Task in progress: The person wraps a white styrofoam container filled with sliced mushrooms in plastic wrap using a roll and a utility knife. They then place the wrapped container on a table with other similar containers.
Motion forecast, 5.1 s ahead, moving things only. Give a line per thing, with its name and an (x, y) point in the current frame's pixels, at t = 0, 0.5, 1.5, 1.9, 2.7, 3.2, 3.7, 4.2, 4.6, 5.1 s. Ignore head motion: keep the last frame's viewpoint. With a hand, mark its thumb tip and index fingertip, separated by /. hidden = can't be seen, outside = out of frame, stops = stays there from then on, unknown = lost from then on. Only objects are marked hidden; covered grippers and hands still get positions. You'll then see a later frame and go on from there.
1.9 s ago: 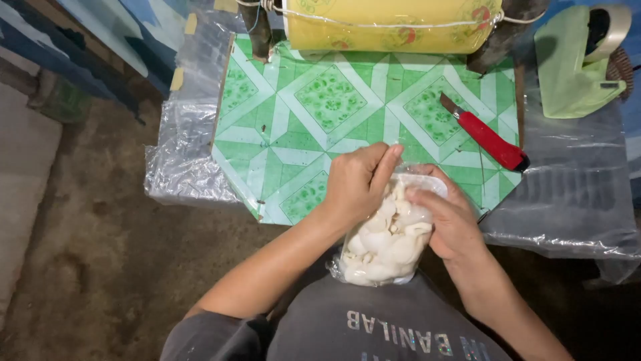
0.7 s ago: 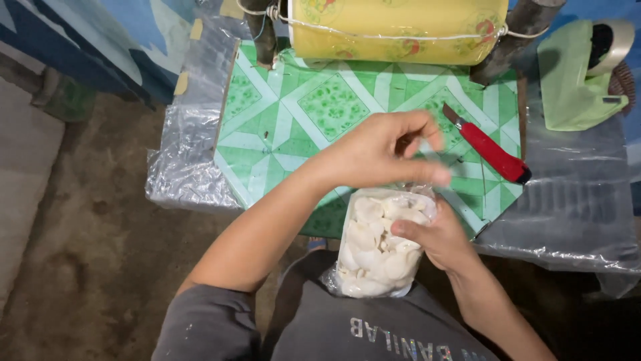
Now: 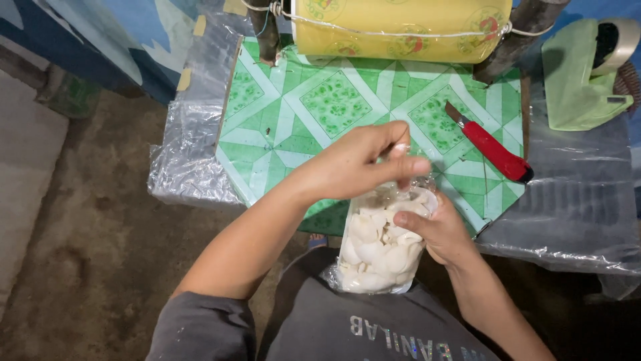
plastic-wrapped tray of mushrooms: (384, 239) (381, 242) (388, 249) (393, 244) (399, 238) (395, 242) (419, 176) (403, 234) (420, 229) (404, 246)
left hand: (428, 167)/(396, 168) (419, 185)/(413, 185) (416, 164)/(410, 181) (418, 194)/(388, 207) (387, 191)/(389, 199) (405, 194)/(400, 198) (336, 145)/(369, 153) (407, 172)/(415, 174) (410, 88)/(394, 103) (355, 23)/(332, 63)
right hand: (390, 216)/(397, 187) (387, 225)/(392, 198) (438, 185)/(434, 202) (452, 173)/(445, 193) (434, 194)/(415, 195) (427, 214)/(413, 198) (463, 191)/(450, 170) (406, 250)/(394, 201) (428, 227)/(424, 186) (412, 242)/(410, 202)

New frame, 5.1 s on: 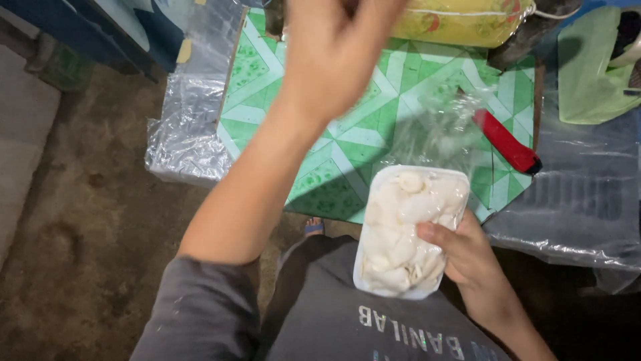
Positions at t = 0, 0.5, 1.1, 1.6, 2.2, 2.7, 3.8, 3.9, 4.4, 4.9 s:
plastic-wrapped tray of mushrooms: (412, 232) (412, 246) (414, 248) (417, 251) (424, 248) (414, 248) (416, 248) (417, 246) stops
left hand: outside/(362, 23) (460, 171)/(427, 186) (455, 165)/(446, 184) (455, 156)/(421, 186) (449, 171)/(455, 175) (441, 196)/(424, 198) (431, 170)/(426, 147) (439, 207)/(440, 167) (492, 122)/(473, 130) (514, 106)/(491, 117)
right hand: (421, 228)/(419, 188) (439, 206)/(453, 171) (438, 212)/(445, 165) (458, 207)/(472, 186) (485, 171)/(472, 188) (440, 208)/(435, 201) (423, 227)/(442, 185) (422, 226)/(441, 185) (423, 226)/(440, 180) (422, 228)/(438, 191)

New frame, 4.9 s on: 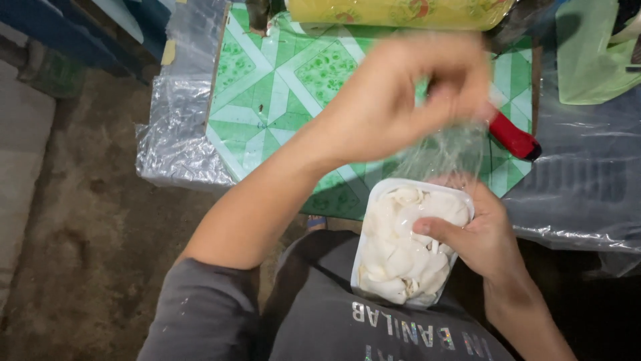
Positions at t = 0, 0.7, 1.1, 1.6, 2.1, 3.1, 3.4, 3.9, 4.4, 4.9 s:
plastic-wrapped tray of mushrooms: (411, 243) (413, 251) (415, 254) (411, 242) (413, 234) (410, 225) (407, 225) (402, 221) (460, 171) (471, 187)
left hand: (495, 100)/(472, 113) (459, 192)/(462, 188) (447, 150)/(413, 181) (391, 174)/(405, 198) (388, 205)/(393, 216) (381, 197)/(408, 145) (387, 166)/(402, 178) (384, 159)/(406, 171) (393, 126)/(407, 129) (429, 123)/(415, 131)
right hand: (416, 225)/(432, 185) (479, 195)/(481, 207) (462, 180)/(474, 140) (439, 252)/(424, 219) (450, 215)/(442, 185) (432, 222)/(435, 197) (484, 203)/(429, 178) (411, 273)/(387, 218) (544, 188)/(502, 157) (550, 214)/(507, 183)

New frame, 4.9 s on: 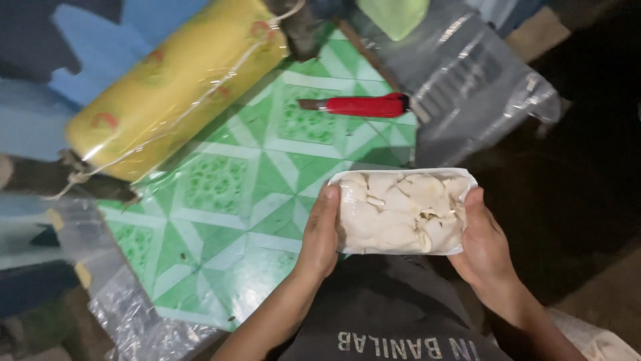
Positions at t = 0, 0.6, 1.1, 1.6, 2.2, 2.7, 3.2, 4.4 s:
plastic-wrapped tray of mushrooms: (402, 212) (351, 226) (411, 197) (496, 113) (458, 114) (470, 106) (512, 133) (512, 133)
plastic-wrapped tray of mushrooms: hidden outside outside outside (536, 165) (533, 169) (541, 186) (566, 159)
plastic-wrapped tray of mushrooms: hidden (590, 53) (590, 53) (590, 53) (590, 53) (590, 53) (516, 94) (597, 38)
left hand: (332, 183)/(332, 179) (330, 196)/(337, 164) (354, 169)/(377, 158) (445, 224)/(433, 192) (401, 189)/(380, 153) (408, 187)/(395, 162) (421, 210)/(401, 181) (454, 218)/(433, 192)
right hand: (478, 191)/(431, 177) (476, 191)/(437, 173) (473, 243)/(458, 215) (469, 252)/(481, 234) (483, 219)/(519, 209) (453, 220)/(524, 195) (467, 249)/(544, 226) (498, 251)/(533, 221)

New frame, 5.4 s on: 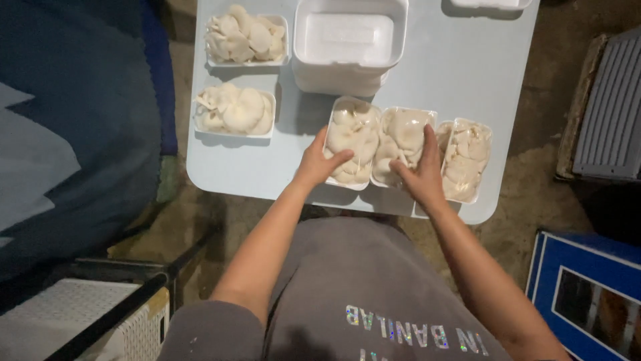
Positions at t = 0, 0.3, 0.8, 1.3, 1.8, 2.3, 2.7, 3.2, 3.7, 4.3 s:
plastic-wrapped tray of mushrooms: (353, 141) (350, 139) (387, 136) (410, 135) (419, 125) (419, 125) (419, 125) hidden hidden hidden
plastic-wrapped tray of mushrooms: (404, 146) (405, 145) (439, 140) (457, 140) (457, 140) (457, 140) (457, 140) hidden hidden hidden
white foam tray of mushrooms: (235, 110) (235, 110) (235, 110) (235, 110) (301, 113) (297, 120) (270, 130) (311, 200) (477, 189) (530, 184)
left hand: (356, 152)/(332, 125) (347, 151)/(321, 119) (394, 152)/(357, 114) (252, 136)/(245, 135) (285, 123)/(286, 115) (298, 123)/(297, 112) (279, 124)/(277, 111) (286, 143)/(283, 129) (352, 157)/(342, 139) (379, 168)/(364, 152)
right hand: (389, 165)/(427, 126) (394, 162)/(416, 131) (406, 165)/(442, 129) (403, 133)/(413, 102) (367, 89)/(362, 88) (370, 96)/(360, 94) (367, 75)/(353, 72) (381, 53)/(354, 62) (432, 51)/(409, 63) (438, 54)/(418, 60)

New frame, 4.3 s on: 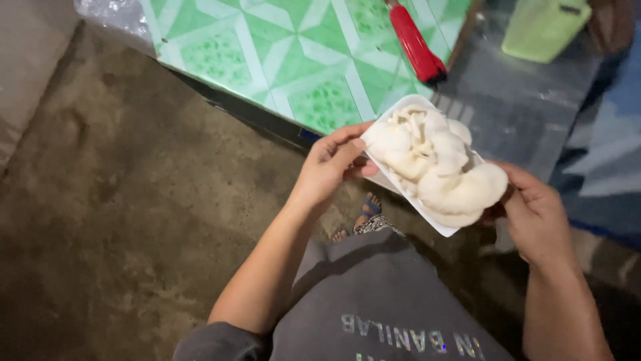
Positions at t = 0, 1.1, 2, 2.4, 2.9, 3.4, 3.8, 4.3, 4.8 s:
white foam tray of mushrooms: (433, 165) outside outside outside outside outside outside outside outside
left hand: (364, 141)/(375, 127) (242, 11)/(259, 11) outside outside outside outside outside outside (231, 62)/outside
right hand: (497, 181)/(483, 168) (305, 122)/(305, 110) (347, 72)/(339, 66) (354, 59)/(359, 63) (410, 130)/(416, 125) (265, 6)/outside outside outside (279, 10)/(305, 9)

